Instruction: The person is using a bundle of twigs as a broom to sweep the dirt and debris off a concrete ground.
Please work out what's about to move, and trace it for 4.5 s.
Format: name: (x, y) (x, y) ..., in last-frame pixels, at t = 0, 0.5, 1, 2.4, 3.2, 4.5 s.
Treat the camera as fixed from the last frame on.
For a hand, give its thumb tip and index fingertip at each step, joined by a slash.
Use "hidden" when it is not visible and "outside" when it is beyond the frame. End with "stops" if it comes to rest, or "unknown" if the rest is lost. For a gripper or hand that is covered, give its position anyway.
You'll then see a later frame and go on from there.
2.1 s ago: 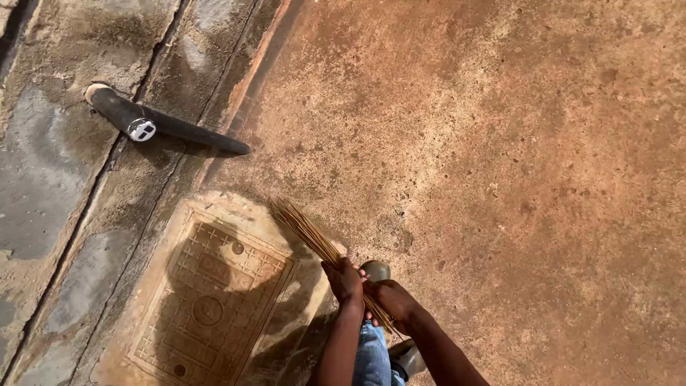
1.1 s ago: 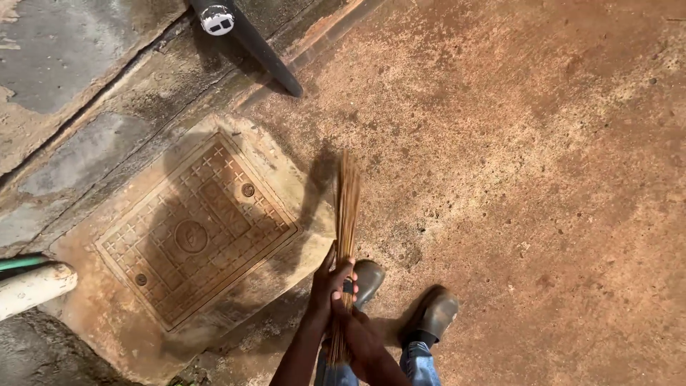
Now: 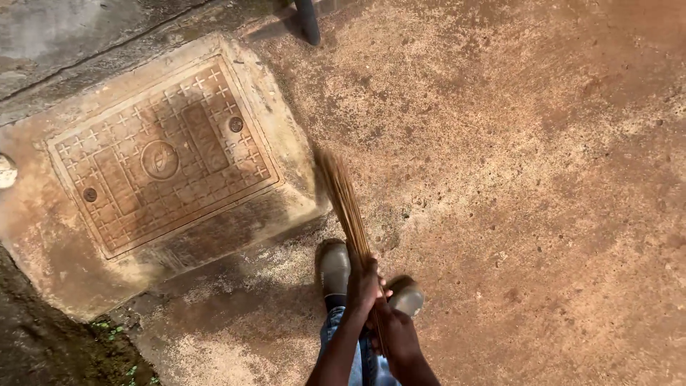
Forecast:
twig bundle broom: (358, 244) (368, 217) (361, 172) (343, 130) (303, 135) (354, 147)
left hand: (375, 259)/(356, 242) (386, 232)/(365, 208) (368, 190)/(349, 165) (343, 154)/(342, 133) (317, 152)/(292, 143) (363, 167)/(356, 150)
right hand: (383, 294)/(371, 315) (391, 265)/(373, 284) (377, 221)/(357, 229) (317, 177)/(298, 179) (321, 176)/(308, 184) (343, 193)/(329, 200)

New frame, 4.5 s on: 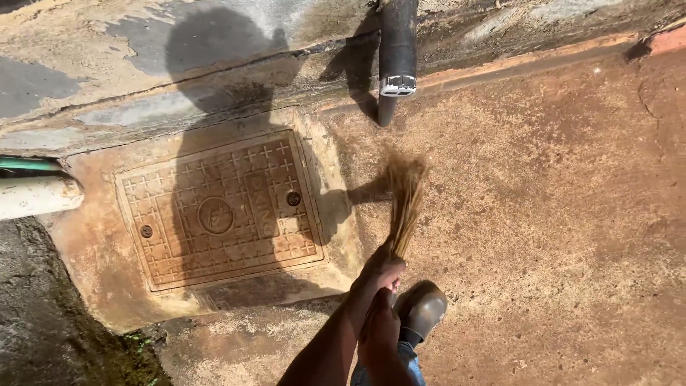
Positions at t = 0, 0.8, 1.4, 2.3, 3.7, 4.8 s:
twig bundle broom: (400, 241) (356, 247) (444, 290) (418, 196) (459, 197) (504, 259)
left hand: (405, 264)/(400, 238) (372, 263)/(345, 243) (434, 311)/(432, 275) (423, 211)/(410, 199) (465, 221)/(446, 184) (505, 287)/(483, 243)
right hand: (381, 290)/(366, 294) (381, 307)/(367, 327) (411, 333)/(395, 327) (445, 259)/(429, 267) (479, 265)/(457, 268) (481, 308)/(459, 294)

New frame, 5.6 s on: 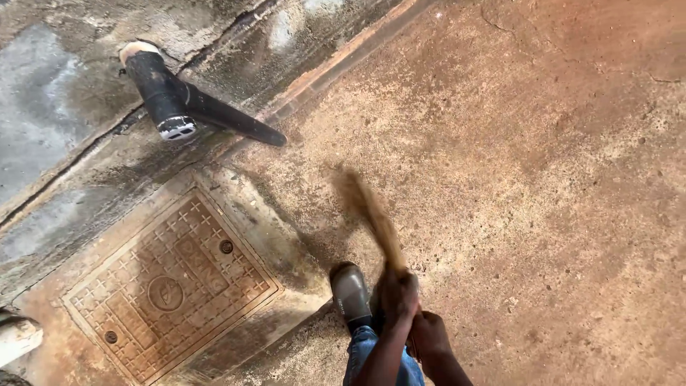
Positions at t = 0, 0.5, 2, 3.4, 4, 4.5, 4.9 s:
twig bundle broom: (388, 244) (361, 243) (497, 224) (512, 142) (593, 101) (518, 147) (428, 162)
left hand: (405, 272)/(391, 259) (379, 260)/(366, 252) (484, 253)/(483, 226) (492, 178)/(483, 146) (564, 130)/(555, 106) (503, 181)/(490, 168) (450, 189)/(432, 183)
right hand: (415, 304)/(406, 329) (405, 289)/(394, 298) (450, 265)/(427, 272) (473, 194)/(460, 200) (527, 130)/(506, 139) (497, 188)/(480, 199) (467, 219)/(457, 234)

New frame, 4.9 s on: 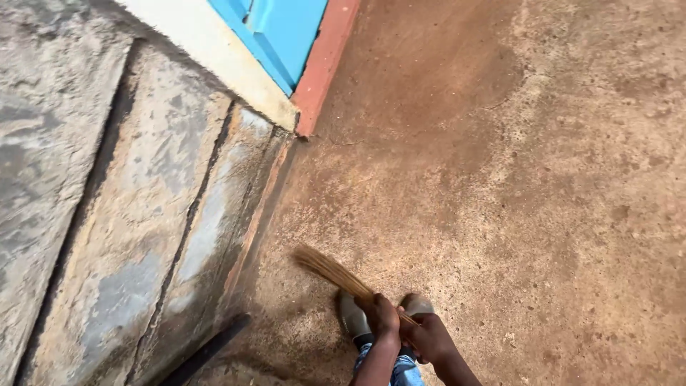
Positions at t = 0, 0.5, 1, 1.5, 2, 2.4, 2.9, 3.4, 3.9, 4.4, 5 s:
twig bundle broom: (350, 284) (510, 278) (493, 370) outside outside (425, 373) outside outside (506, 385) outside (369, 376)
left hand: (381, 293)/(367, 290) (486, 299)/(469, 273) (469, 377)/(463, 376) outside outside (399, 359)/(392, 353) outside outside outside outside (350, 368)/(355, 350)
right hand: (399, 324)/(401, 337) (488, 327)/(453, 323) outside outside outside (396, 364)/(403, 366) outside outside outside outside (340, 367)/(351, 353)

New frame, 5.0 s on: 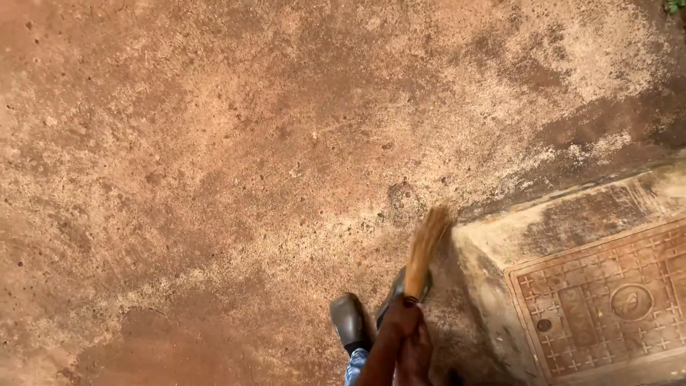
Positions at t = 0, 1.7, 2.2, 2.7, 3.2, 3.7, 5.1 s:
twig bundle broom: (417, 270) (362, 176) (302, 173) (437, 106) (353, 92) (300, 128) (330, 66)
left hand: (417, 301)/(407, 293) (392, 200)/(388, 199) (336, 165)/(344, 174) (424, 137)/(419, 136) (382, 122)/(364, 130) (343, 114)/(341, 132) (369, 73)/(372, 80)
right hand: (418, 319)/(408, 305) (401, 221)/(398, 203) (346, 181)/(343, 179) (422, 149)/(428, 144) (387, 142)/(387, 132) (365, 134)/(355, 127) (376, 77)/(369, 74)

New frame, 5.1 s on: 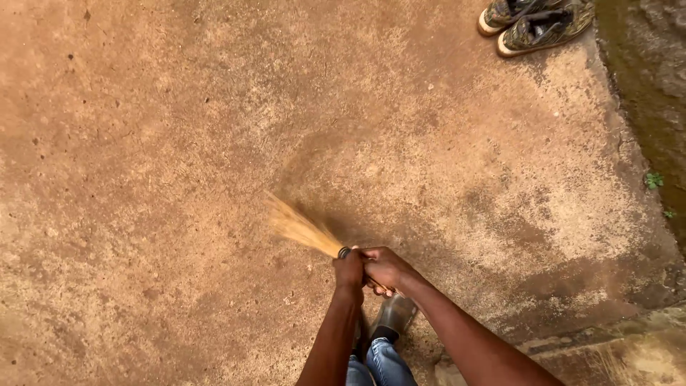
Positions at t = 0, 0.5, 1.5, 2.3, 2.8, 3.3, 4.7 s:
twig bundle broom: (325, 243) (434, 197) (320, 177) (301, 174) (422, 117) (328, 102) (264, 113)
left hand: (362, 252)/(366, 256) (429, 227)/(425, 218) (344, 197)/(348, 207) (340, 179)/(340, 188) (408, 151)/(405, 148) (353, 126)/(336, 138) (305, 106)/(300, 124)
right hand: (369, 270)/(362, 252) (407, 242)/(420, 224) (349, 222)/(344, 203) (352, 186)/(344, 176) (385, 158)/(397, 144) (360, 145)/(359, 121) (319, 116)/(307, 120)

